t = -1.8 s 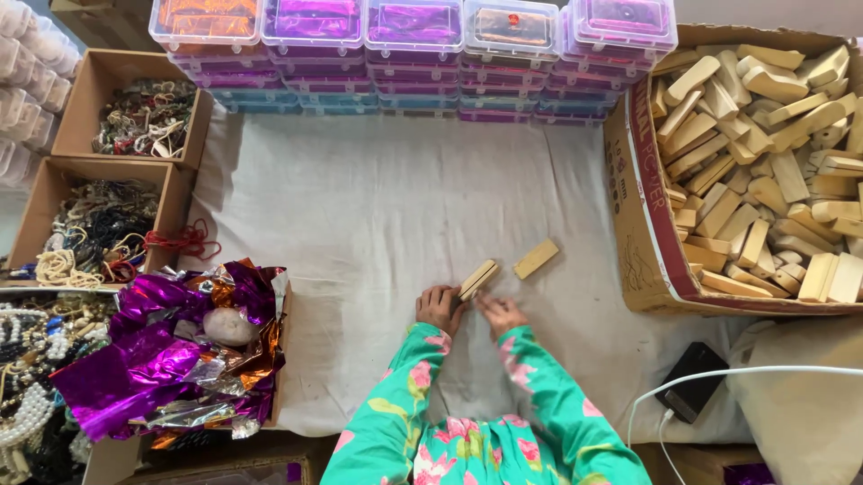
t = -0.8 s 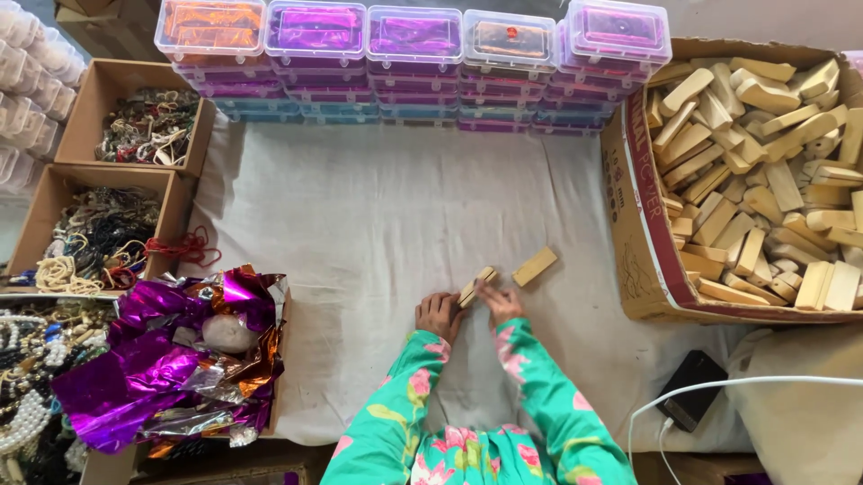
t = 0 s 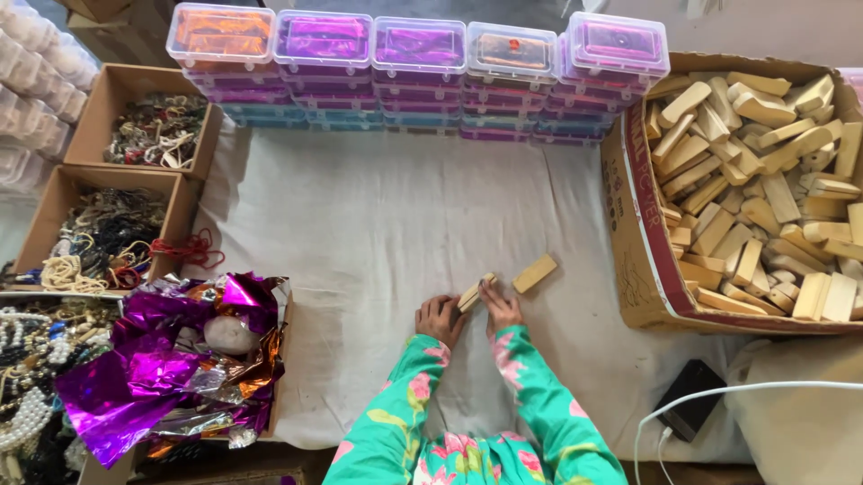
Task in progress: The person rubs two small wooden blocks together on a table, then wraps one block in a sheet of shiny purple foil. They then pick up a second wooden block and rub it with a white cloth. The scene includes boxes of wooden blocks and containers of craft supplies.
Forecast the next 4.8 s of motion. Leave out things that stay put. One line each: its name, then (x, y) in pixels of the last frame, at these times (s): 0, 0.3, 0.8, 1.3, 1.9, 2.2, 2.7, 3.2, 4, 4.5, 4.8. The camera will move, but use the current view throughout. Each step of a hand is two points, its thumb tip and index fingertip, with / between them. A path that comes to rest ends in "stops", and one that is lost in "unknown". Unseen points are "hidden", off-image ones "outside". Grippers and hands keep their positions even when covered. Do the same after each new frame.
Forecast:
right hand: (491, 308)/(477, 287) (494, 308)/(485, 285) (491, 309)/(471, 288) (500, 305)/(482, 276) (492, 311)/(476, 288) (481, 307)/(460, 291) (487, 311)/(465, 289) (488, 309)/(468, 288) (471, 324)/(454, 297) (469, 318)/(453, 297) (499, 292)/(483, 270)

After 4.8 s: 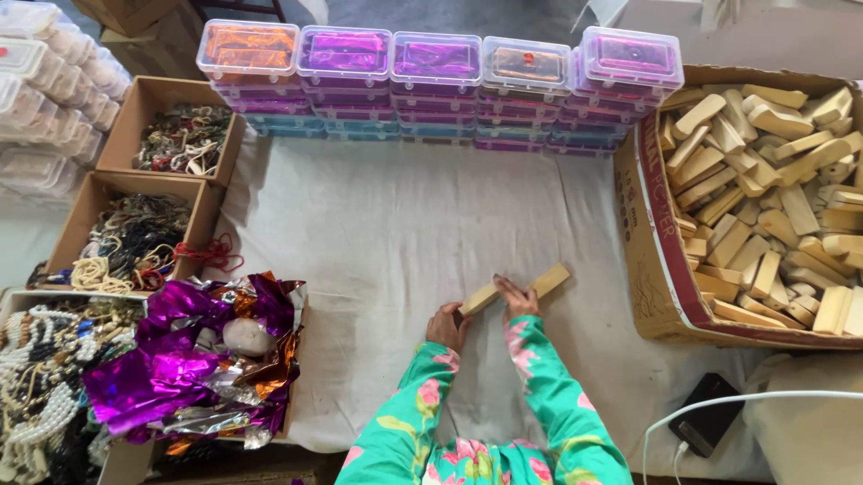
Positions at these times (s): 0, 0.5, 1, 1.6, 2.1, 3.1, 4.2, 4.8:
small wooden block: (480, 298) (477, 301) (477, 300) (479, 298) (483, 294) (476, 298) (482, 298) (477, 279)
small white cloth: (500, 279) (493, 289) (490, 285) (493, 286) hidden hidden hidden (506, 307)
left hand: (470, 318)/(458, 303) (469, 319)/(458, 303) (470, 317)/(458, 302) (470, 316)/(460, 302) (469, 316)/(458, 302) (467, 320)/(455, 308) (466, 325)/(457, 302) (466, 298)/(471, 283)
right hand: (510, 300)/(494, 277) (507, 312)/(487, 289) (508, 309)/(485, 284) (501, 311)/(485, 287) (491, 317)/(474, 294) (487, 313)/(473, 292) (490, 329)/(472, 303) (515, 323)/(504, 300)

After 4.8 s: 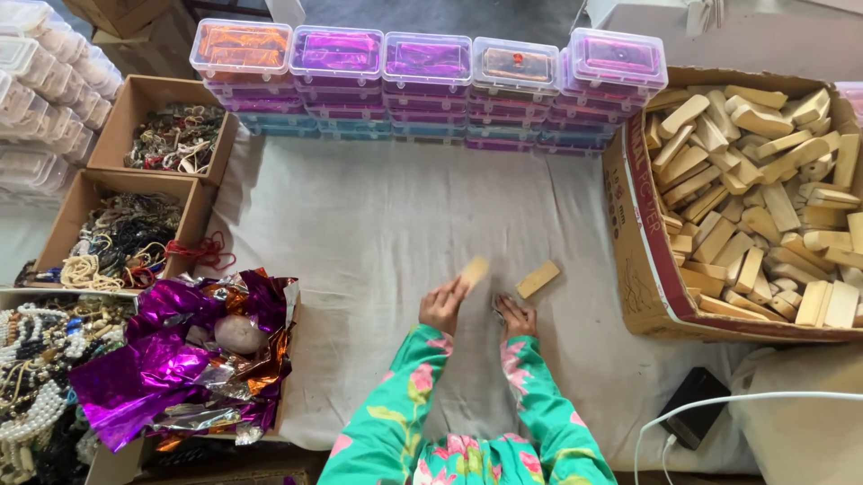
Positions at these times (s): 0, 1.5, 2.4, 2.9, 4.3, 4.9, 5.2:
small wooden block: (471, 276) (485, 285) (480, 291) (479, 293) (482, 292) (477, 294) (485, 286)
small white cloth: (499, 304) (469, 303) (482, 288) (492, 274) (485, 288) (487, 278) (469, 302)
left hand: (459, 295)/(465, 281) (469, 316)/(460, 294) stops
right hand: (508, 320)/(497, 298) (482, 312)/(467, 301) (491, 306)/(478, 291) (504, 293)/(488, 275) (495, 304)/(480, 286) (500, 299)/(484, 280) (484, 322)/(466, 303)

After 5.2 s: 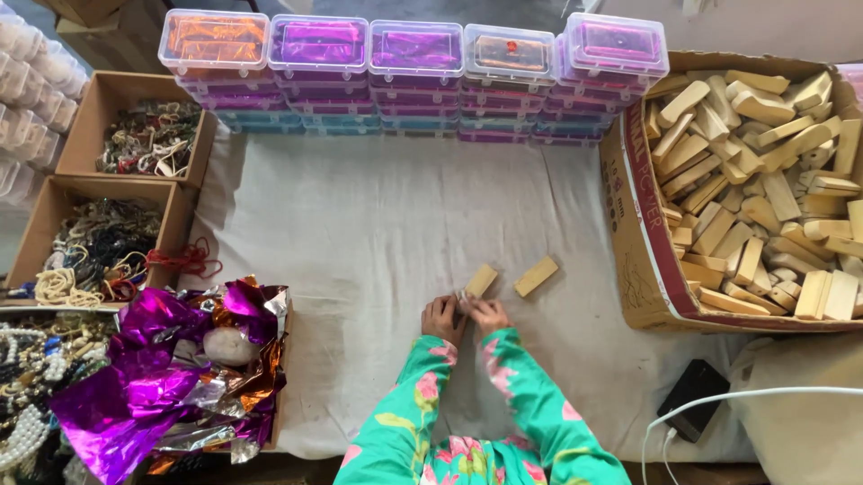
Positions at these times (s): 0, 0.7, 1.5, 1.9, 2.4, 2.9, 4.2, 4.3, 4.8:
small white cloth: (464, 299) (479, 272) (466, 301) (484, 283) (487, 283) (486, 282) (476, 289) (479, 276) (489, 282)
right hand: (480, 318)/(461, 300) (492, 289)/(476, 273) (479, 316)/(460, 299) (490, 302)/(477, 283) (494, 300)/(480, 281) (497, 309)/(480, 283) (488, 309)/(466, 289) (493, 296)/(473, 276) (498, 301)/(484, 284)

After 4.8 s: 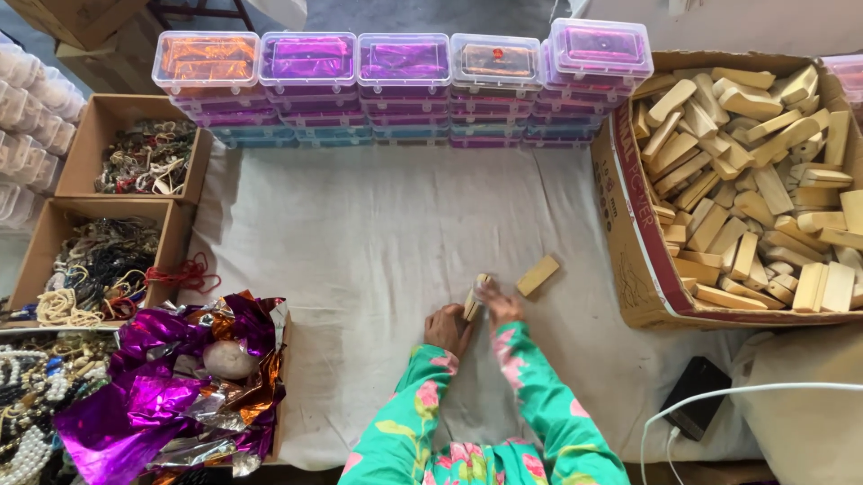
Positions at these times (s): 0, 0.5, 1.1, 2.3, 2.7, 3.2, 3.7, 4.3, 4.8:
small wooden block: (475, 298) (474, 295) (473, 295) (477, 289) (393, 292) (456, 289) (482, 298) stops
small wooden block: (537, 275) (537, 275) (537, 275) (520, 297) (506, 284) (478, 298) (483, 307) (478, 304) (478, 302)
small white cloth: (483, 287) (477, 287) (496, 289) (364, 289) stops
left hand: (472, 325)/(461, 308) (471, 323)/(461, 306) (451, 303)/(448, 296) (474, 315)/(468, 293) (387, 314)/(376, 301) (439, 304)/(437, 293) (461, 307)/(469, 289) (456, 307)/(464, 286) (457, 307)/(463, 264)
right hand: (496, 304)/(481, 288) (490, 307)/(475, 285) (504, 296)/(506, 278) (513, 326)/(513, 312) (516, 302)/(521, 288) (493, 317)/(491, 301) (495, 323)/(495, 294) (490, 316)/(489, 289) (491, 312)/(491, 286)

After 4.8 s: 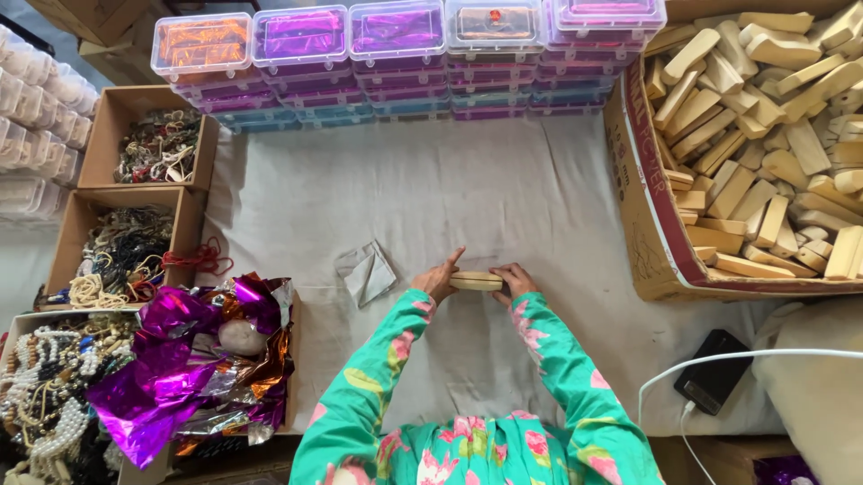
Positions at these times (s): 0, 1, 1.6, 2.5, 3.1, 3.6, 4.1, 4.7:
shiny purple foil sheet: (151, 400) (151, 400) (151, 400) (151, 400) (151, 400) (138, 413) (177, 408) (143, 405)
round grey stone: (241, 338) (241, 338) (241, 338) (241, 338) (223, 348) (245, 343) (253, 354) (246, 342)
left hand: (457, 291)/(461, 247) (453, 279)/(444, 250) (447, 294)/(433, 245) (331, 399)/(322, 386) outside (54, 459)/(46, 456) (163, 404)/(134, 393) (113, 418)/(101, 411)
right hand: (491, 295)/(490, 269) (488, 278)/(484, 251) (485, 294)/(499, 238) (477, 314)/(492, 295) (224, 377)/(190, 379) (222, 370)/(224, 326) (232, 384)/(239, 343) (223, 358)/(231, 330)

